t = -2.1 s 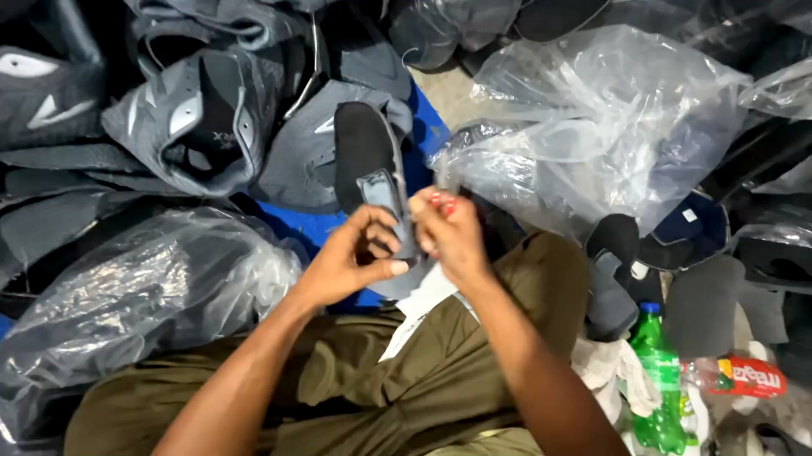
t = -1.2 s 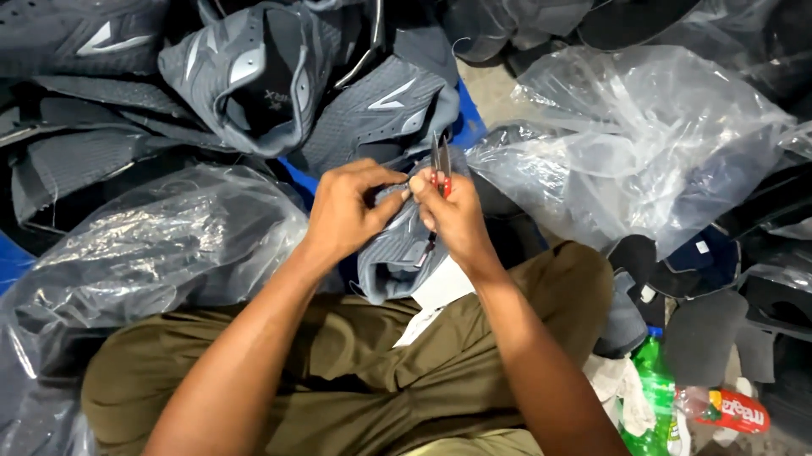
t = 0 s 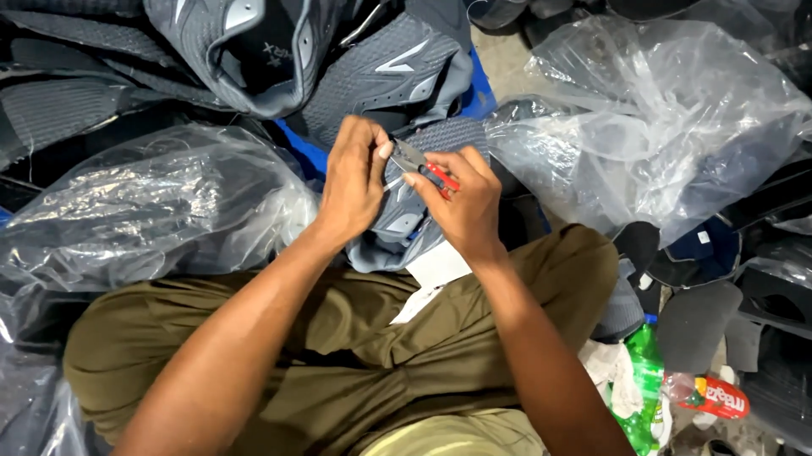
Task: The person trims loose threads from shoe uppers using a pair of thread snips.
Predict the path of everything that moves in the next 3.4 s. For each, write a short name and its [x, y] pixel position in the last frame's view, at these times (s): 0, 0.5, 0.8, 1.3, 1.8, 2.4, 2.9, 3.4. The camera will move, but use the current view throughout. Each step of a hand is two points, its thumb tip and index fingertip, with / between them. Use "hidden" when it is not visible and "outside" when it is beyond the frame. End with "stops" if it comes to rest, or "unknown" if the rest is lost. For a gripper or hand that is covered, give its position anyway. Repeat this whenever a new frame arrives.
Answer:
gray knit shoe upper: [409, 203] [408, 200] [417, 198] [430, 129] [470, 152] [461, 158] [448, 150] [706, 227]
red-handled thread snips: [425, 168] [424, 172] [515, 160] [540, 147] [586, 141] [552, 144] [539, 177] [764, 285]
left hand: [386, 145]/[380, 144] [379, 135]/[374, 136] [364, 121]/[365, 130] [324, 103]/[331, 110] [365, 127]/[357, 116] [405, 173]/[422, 169] [376, 176]/[402, 165] [444, 263]/[448, 247]
right hand: [409, 176]/[428, 159] [407, 174]/[424, 164] [492, 164]/[503, 149] [523, 163]/[525, 177] [566, 146]/[559, 158] [539, 143]/[523, 137] [525, 199]/[527, 192] [702, 253]/[736, 267]

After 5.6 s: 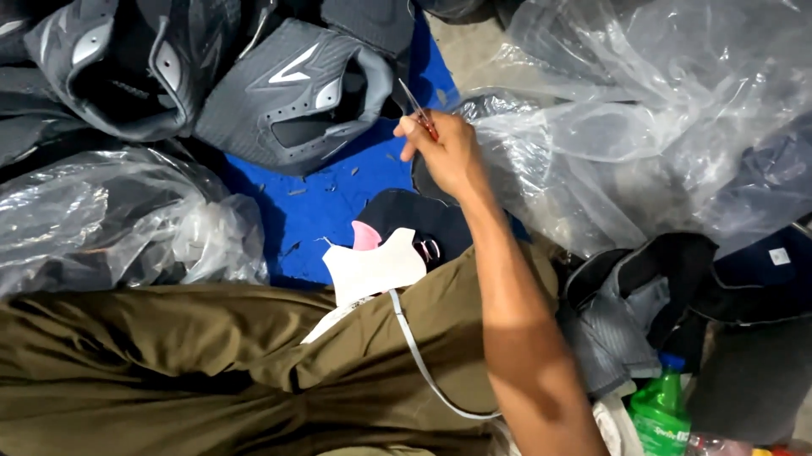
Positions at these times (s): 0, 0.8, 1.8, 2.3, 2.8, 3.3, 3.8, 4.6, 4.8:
red-handled thread snips: [420, 114] [446, 130] [440, 166] [441, 164] [447, 174] [481, 139] [450, 138] [460, 136] [439, 142]
gray knit shoe upper: [298, 96] [387, 187] [368, 208] [366, 196] [375, 203] [381, 177] [361, 177] [320, 165] [320, 162]
left hand: outside/[484, 342] [333, 182]/[330, 207] [243, 341]/[75, 271] unknown
right hand: [404, 121]/[402, 135] [428, 131]/[419, 144] [415, 185]/[427, 188] [416, 180]/[441, 191] [425, 188]/[449, 198] [450, 146]/[466, 165] [421, 148]/[447, 161] [420, 138]/[429, 134] [407, 138]/[414, 129]

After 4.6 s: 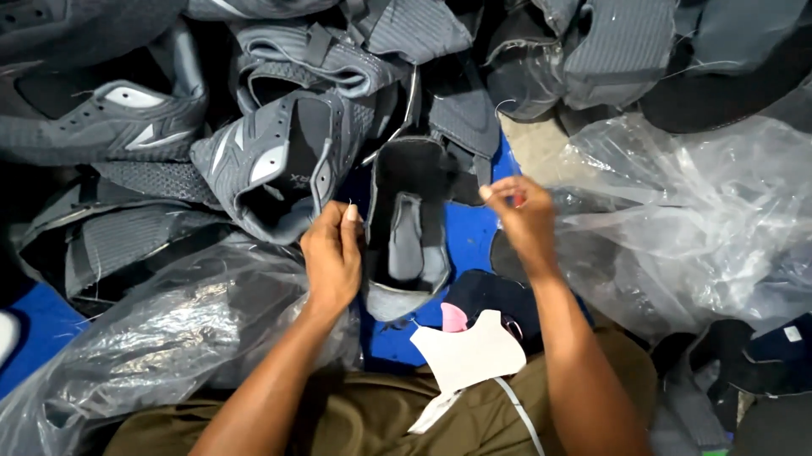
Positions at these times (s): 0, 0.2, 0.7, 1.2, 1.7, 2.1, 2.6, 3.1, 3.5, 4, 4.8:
red-handled thread snips: [514, 198] [500, 204] [410, 233] [417, 232] [416, 231] [434, 220] [489, 195] [469, 218] [473, 224] [473, 209] [466, 205]
gray knit shoe upper: [406, 228] [409, 226] [411, 220] [416, 219] [417, 219] [412, 223] [425, 266] [406, 295] [408, 298] [401, 296] [392, 295]
left hand: [351, 207]/[352, 226] [352, 208]/[354, 223] [365, 214]/[372, 218] [379, 223]/[379, 228] [380, 227]/[381, 232] [383, 226]/[368, 207] [398, 261]/[398, 229] [389, 241]/[400, 219] [398, 244]/[408, 233] [406, 247]/[408, 220] [394, 224]/[390, 224]
right hand: [477, 198]/[484, 194] [471, 200]/[476, 192] [399, 244]/[418, 228] [402, 240]/[422, 228] [406, 231]/[420, 230] [415, 224]/[428, 222] [466, 194]/[477, 183] [431, 244]/[437, 211] [439, 233]/[441, 213] [444, 215]/[443, 225] [441, 206]/[443, 190]

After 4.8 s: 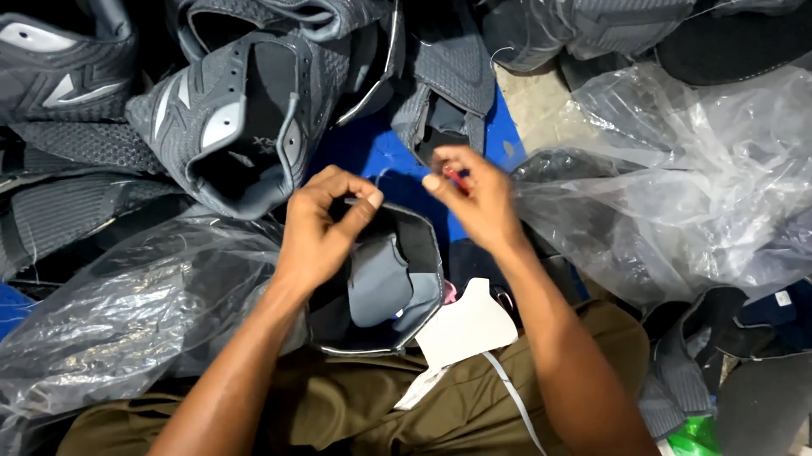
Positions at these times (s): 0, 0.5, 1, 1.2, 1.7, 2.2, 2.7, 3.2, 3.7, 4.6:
red-handled thread snips: [454, 179] [424, 198] [424, 205] [422, 193] [446, 183] [441, 182] [443, 183] stops
left hand: [377, 202]/[373, 201] [369, 190]/[366, 191] [379, 198]/[373, 193] [356, 182]/[354, 183] [321, 187]/[316, 147] [369, 200]/[364, 194] [313, 167]/[318, 181] [347, 186]/[341, 209] [323, 176]/[336, 205] [375, 205]/[370, 194]
right hand: [427, 180]/[429, 162] [409, 216]/[422, 192] [404, 212]/[417, 200] [411, 200]/[419, 198] [421, 201]/[432, 191] [424, 206]/[430, 200] [424, 207]/[432, 200] [426, 205]/[436, 201] [421, 210]/[429, 201] [427, 211]/[433, 205]

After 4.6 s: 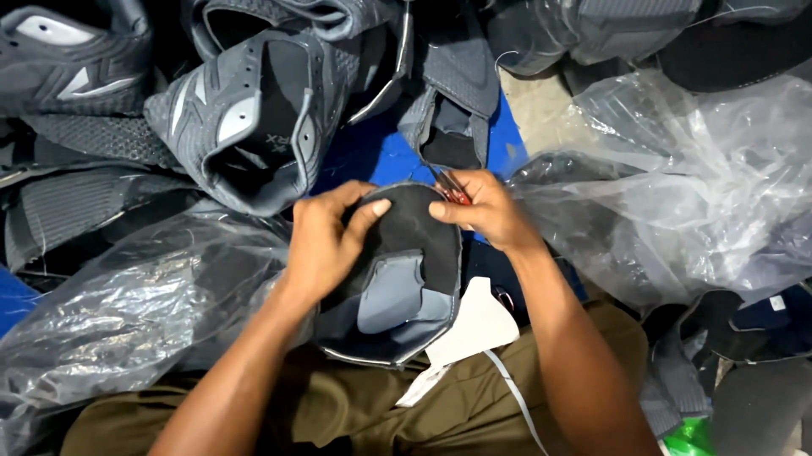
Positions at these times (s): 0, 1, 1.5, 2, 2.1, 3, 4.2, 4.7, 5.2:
red-handled thread snips: [452, 189] [470, 175] [461, 179] [450, 174] [460, 172] [413, 219] [406, 218] [413, 217] [458, 181]
gray knit shoe upper: [388, 276] [409, 228] [402, 233] [399, 242] stops
left hand: [383, 205]/[378, 195] [405, 254]/[414, 226] [395, 232]/[392, 223] [375, 211]/[369, 210] [373, 212]/[366, 209] [376, 209]/[366, 210] [376, 211]/[370, 212] [372, 201]/[369, 208] [358, 191]/[356, 199]
right hand: [433, 212]/[439, 205] [452, 179]/[473, 188] [441, 184]/[463, 192] [430, 182]/[447, 184] [435, 181]/[455, 168] [400, 230]/[431, 221] [393, 228]/[418, 222] [396, 231]/[428, 223] [434, 209]/[439, 197]

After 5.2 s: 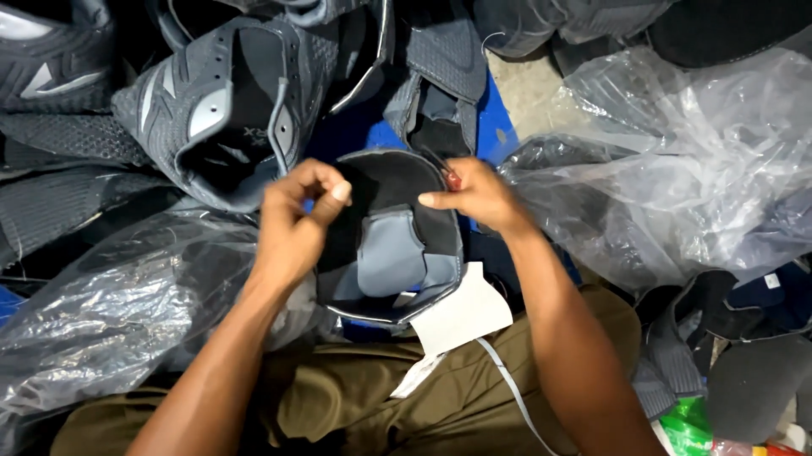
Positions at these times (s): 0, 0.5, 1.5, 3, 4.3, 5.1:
red-handled thread snips: [448, 175] [509, 151] [495, 152] [493, 153] [506, 146] [518, 143]
gray knit shoe upper: [388, 238] [427, 204] [405, 193] [405, 116] [409, 123] [376, 114]
left hand: [345, 188]/[342, 196] [209, 162]/[188, 160] [321, 193]/[322, 166] [412, 241]/[413, 216] [386, 243]/[393, 227] [378, 238]/[377, 224]
right hand: [424, 203]/[429, 191] [480, 170]/[509, 170] [466, 166]/[494, 178] [456, 162]/[461, 158] [463, 145]/[473, 128] [485, 132]/[479, 142]

